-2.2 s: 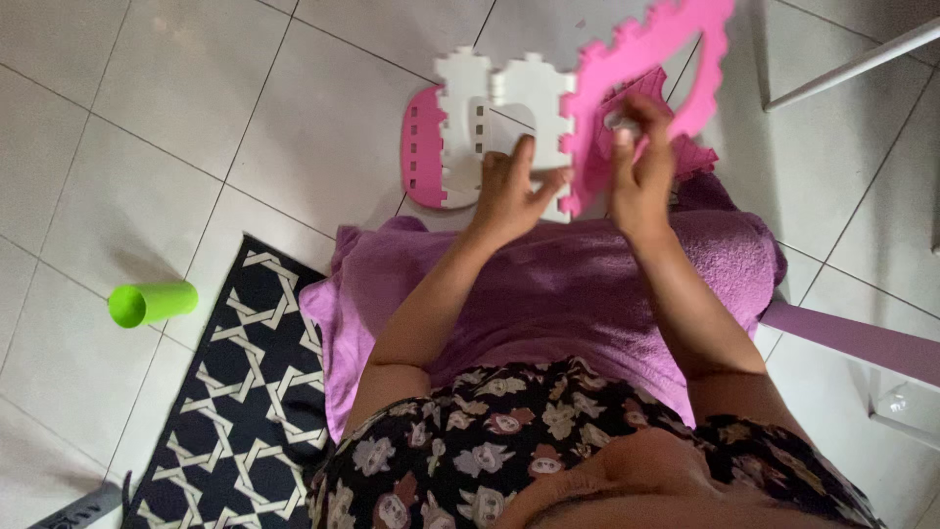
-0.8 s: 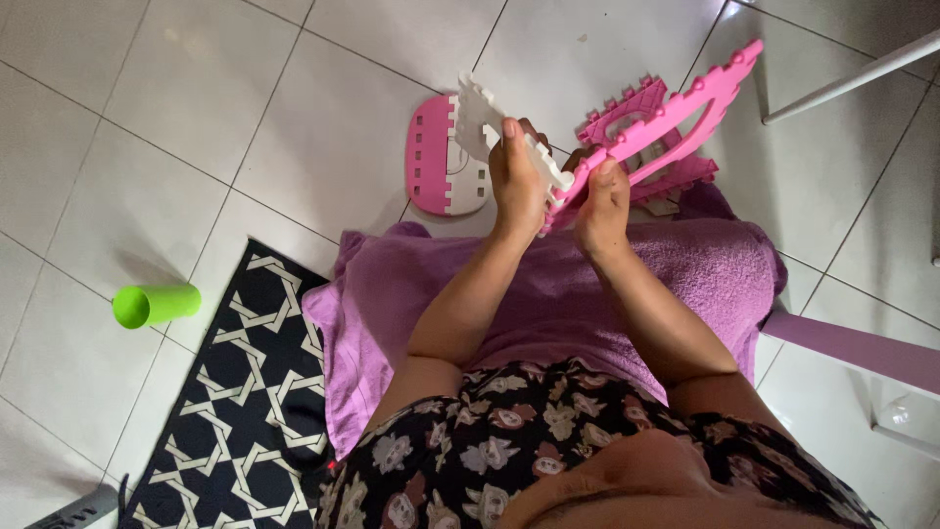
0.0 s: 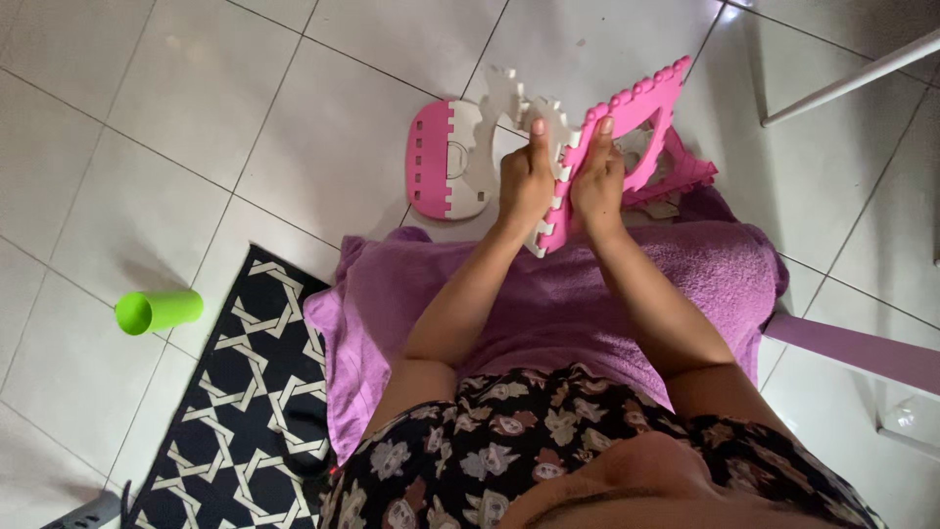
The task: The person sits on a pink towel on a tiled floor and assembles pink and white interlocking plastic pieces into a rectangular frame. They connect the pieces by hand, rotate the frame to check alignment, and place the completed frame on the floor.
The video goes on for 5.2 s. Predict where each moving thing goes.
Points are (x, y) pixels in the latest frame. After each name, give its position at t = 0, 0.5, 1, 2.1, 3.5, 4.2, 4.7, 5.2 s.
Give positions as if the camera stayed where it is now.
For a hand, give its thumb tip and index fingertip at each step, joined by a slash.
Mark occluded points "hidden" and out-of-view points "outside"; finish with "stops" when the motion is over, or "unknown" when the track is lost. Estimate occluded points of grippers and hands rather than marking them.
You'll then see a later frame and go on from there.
white hinged plastic panel: (524, 140) (502, 136) (509, 144) (498, 135) (548, 124) (526, 73) (544, 72) (533, 73)
pink plastic frame panel: (624, 144) (622, 122) (621, 126) (623, 115) (594, 256) (533, 174) (511, 164) (507, 147)
pink plastic frame panel: (655, 154) (655, 154) (655, 154) (655, 154) (655, 154) (655, 154) (660, 135) (664, 111)
left hand: (539, 126)/(545, 178) (533, 124)/(545, 155) (550, 138)/(544, 166) (538, 122)/(535, 152) (521, 194)/(526, 183) (489, 113)/(471, 101) (510, 177)/(514, 161) (531, 209)/(522, 197)
right hand: (608, 124)/(577, 161) (586, 130)/(567, 168) (585, 127)/(565, 162) (580, 116)/(567, 141) (570, 126)/(598, 56) (557, 188)/(547, 155) (612, 149)/(631, 151) (628, 177)/(662, 153)

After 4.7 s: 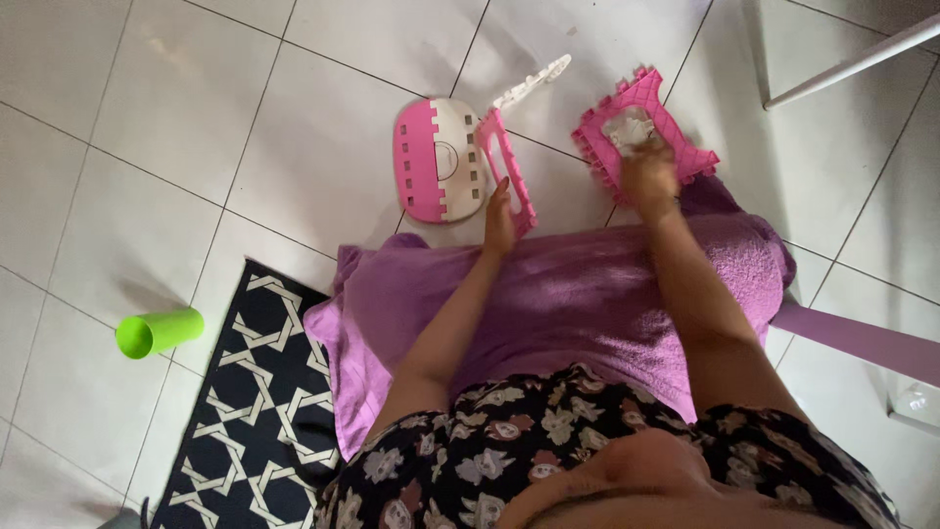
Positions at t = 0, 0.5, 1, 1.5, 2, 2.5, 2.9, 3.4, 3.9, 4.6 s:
white hinged plastic panel: (532, 82) (521, 84) (513, 103) (511, 118) (511, 124) (524, 126) (530, 122) (517, 92) (503, 110) (428, 174)
pink plastic frame panel: (505, 173) (500, 157) (488, 165) (486, 165) (489, 172) (508, 181) (525, 188) (514, 174) (516, 189) (502, 205)
white hinged plastic panel: (632, 135) (632, 135) (627, 134) (628, 134) (585, 171) (573, 173) (566, 172) (593, 157) (597, 175) (623, 182)
pink plastic frame panel: (642, 138) (645, 114) (627, 126) stops
left hand: (505, 186)/(508, 170) (528, 216)/(519, 205) (515, 196)/(511, 184) (512, 188)/(509, 179) (526, 180)/(508, 186) (544, 196)/(531, 162) (568, 218)/(550, 177) (550, 225)/(531, 167) (557, 206)/(550, 181) (567, 188)/(567, 186)
right hand: (604, 153)/(623, 153) (622, 179)/(655, 153) (596, 189)/(616, 169) (590, 195)/(604, 179) (606, 192)/(597, 197) (588, 250)/(601, 231) (608, 252)/(608, 227) (627, 176)/(652, 154) (604, 138)/(586, 145) (595, 159)/(596, 157)

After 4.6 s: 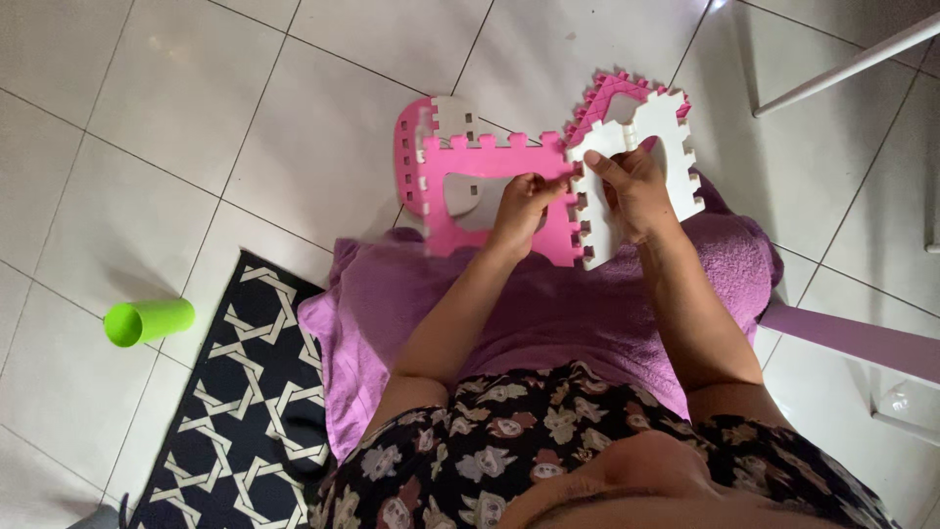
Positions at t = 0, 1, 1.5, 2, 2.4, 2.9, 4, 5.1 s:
white hinged plastic panel: (421, 165) (397, 149) (403, 118) (406, 128) (420, 114) (432, 93) (425, 84) (443, 174)
pink plastic frame panel: (496, 198) (483, 193) (485, 182) (488, 186) (492, 190) (497, 182) (487, 175) (527, 210)
white hinged plastic panel: (636, 176) (625, 176) (637, 176) (643, 179) (644, 184) (646, 184) (629, 180) (629, 119)
left hand: (563, 183)/(562, 180) (575, 189)/(554, 184) (550, 164)/(554, 169) (567, 168)/(561, 178) (563, 173)/(563, 179) (570, 168)/(556, 190) (562, 163)/(551, 181) (552, 167)/(521, 159)
right hand: (592, 154)/(592, 151) (588, 155)/(596, 156) (613, 142)/(605, 147) (585, 157)/(598, 157) (601, 157)/(602, 173) (637, 134)/(609, 158) (562, 199)/(559, 180) (564, 185)/(587, 175)

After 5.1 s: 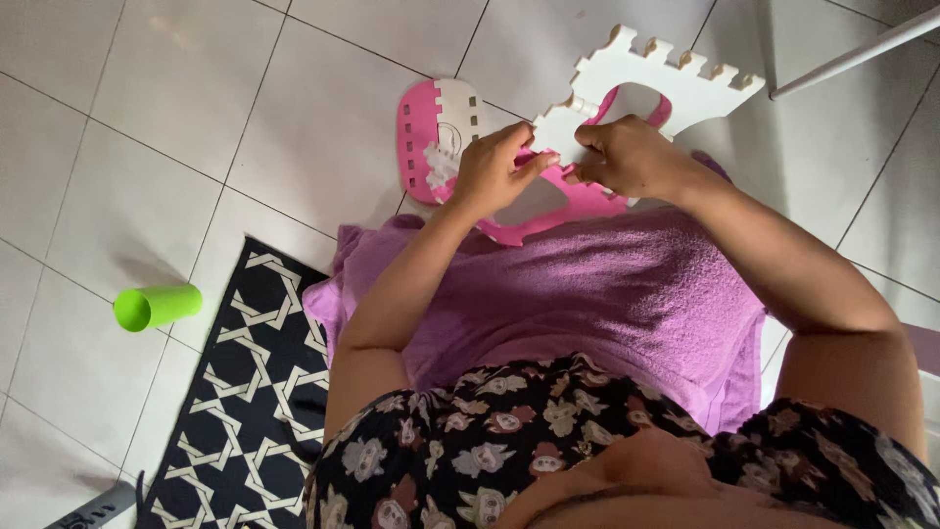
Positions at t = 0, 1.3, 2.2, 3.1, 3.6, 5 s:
white hinged plastic panel: (445, 165) (475, 91) (525, 219) (538, 215) (526, 226) (480, 110)
pink plastic frame panel: (532, 201) (529, 203) (528, 216) (538, 210) (527, 220) (515, 207)
white hinged plastic panel: (639, 106) (540, 62) (524, 86) (509, 100) (510, 96) (577, 178)
left hand: (558, 157)/(525, 149) (561, 165)/(547, 103) (562, 165)/(536, 135) (579, 169)/(533, 119) (582, 163)/(536, 125) (534, 166)/(510, 171)
right hand: (570, 176)/(594, 165) (573, 154)/(581, 120) (571, 167)/(578, 140) (587, 174)/(599, 154) (589, 167)/(600, 148) (616, 100)/(622, 140)

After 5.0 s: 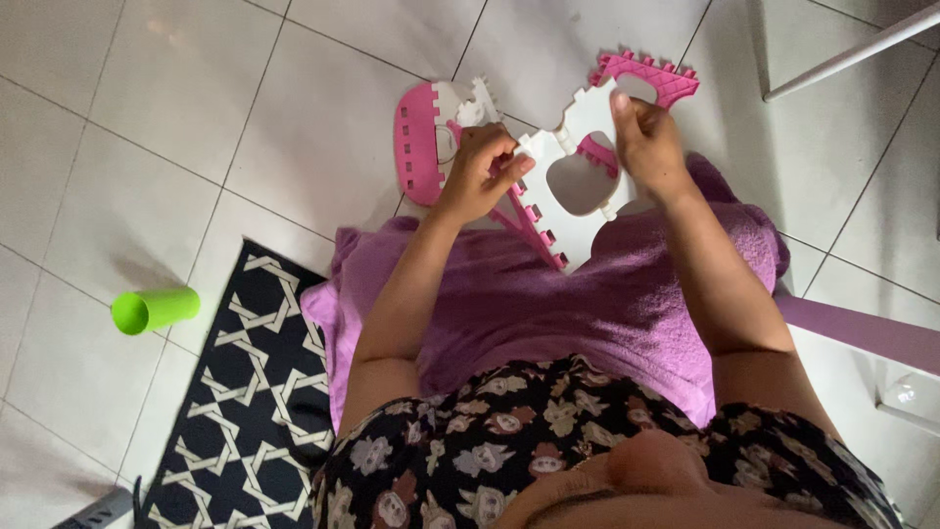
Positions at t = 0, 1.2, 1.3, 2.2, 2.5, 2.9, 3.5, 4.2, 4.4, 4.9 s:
white hinged plastic panel: (479, 109) (521, 64) (521, 66) (572, 144) (572, 144) (572, 144) (582, 140) (583, 115) stops
pink plastic frame panel: (514, 206) (482, 113) (479, 104) (524, 101) stops
white hinged plastic panel: (576, 176) (535, 195) (527, 190) (481, 170) (476, 164) (474, 159) (474, 159) (474, 159) (474, 159) (492, 154)
pink plastic frame panel: (634, 103) (634, 103) (634, 103) (644, 96) (654, 110) (693, 130) (644, 105) (638, 134) (623, 141) (621, 183)
left hand: (533, 165)/(509, 169) (499, 203)/(498, 198) (492, 200)/(492, 191) (511, 216)/(496, 176) (506, 205)/(494, 193) (546, 198)/(516, 167) (599, 188)/(579, 134) (544, 165)/(535, 142) (542, 190)/(533, 171) (469, 164)/(474, 160)
right hand: (614, 99)/(620, 138) (544, 58)/(547, 32) (547, 62)/(557, 51) (594, 148)/(626, 104) (600, 169)/(632, 143) (627, 115)/(641, 117) (587, 114)/(587, 108) (706, 152)/(723, 118) (687, 156)/(697, 159) (551, 171)/(551, 144)

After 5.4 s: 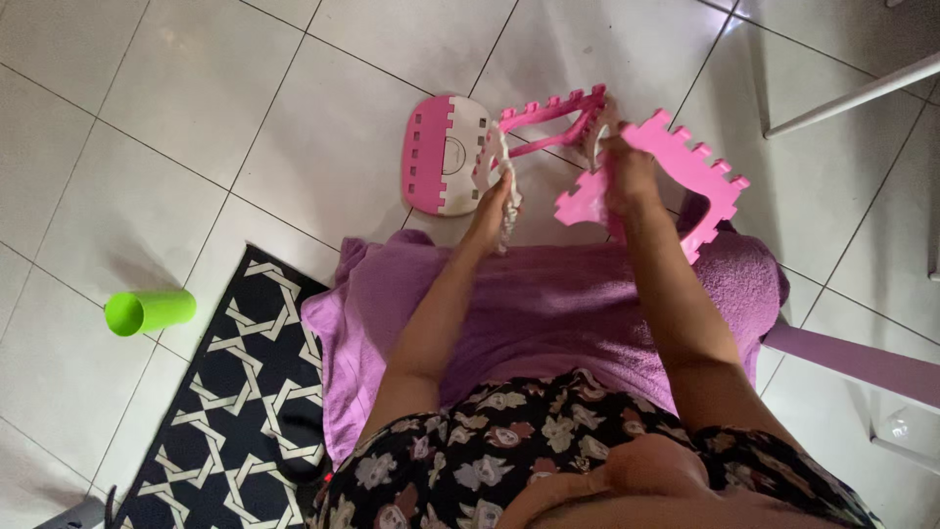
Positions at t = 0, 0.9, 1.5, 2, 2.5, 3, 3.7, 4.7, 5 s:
white hinged plastic panel: (598, 129) (599, 141) (590, 136) (577, 147) (550, 144) (569, 161) (570, 164) (579, 175) (597, 199)
pink plastic frame panel: (552, 121) (536, 132) (530, 128) (518, 142) (496, 142) (514, 154) (511, 159) (514, 171) (522, 194)
white hinged plastic panel: (499, 184) (534, 200) (531, 197) (521, 209) (515, 202) (522, 210) (516, 196) (522, 208) (530, 226)
pink plastic frame panel: (656, 188) (685, 193) (663, 195) (649, 201) (655, 187) (651, 193) (633, 172) (629, 164) (626, 160)
left hand: (503, 175)/(516, 185) (567, 180)/(561, 190) (577, 184)/(556, 195) (569, 184)/(546, 205) (570, 204)/(536, 206) (571, 210)/(553, 212) (562, 205)/(545, 191) (554, 222)/(522, 213) (551, 180)/(530, 156)
right hand: (607, 144)/(613, 126) (616, 163)/(618, 202) (590, 176)/(603, 204) (579, 185)/(590, 209) (577, 180)/(587, 205) (578, 182)/(590, 203) (568, 216)/(558, 190) (570, 172)/(575, 176) (566, 181)/(560, 174)

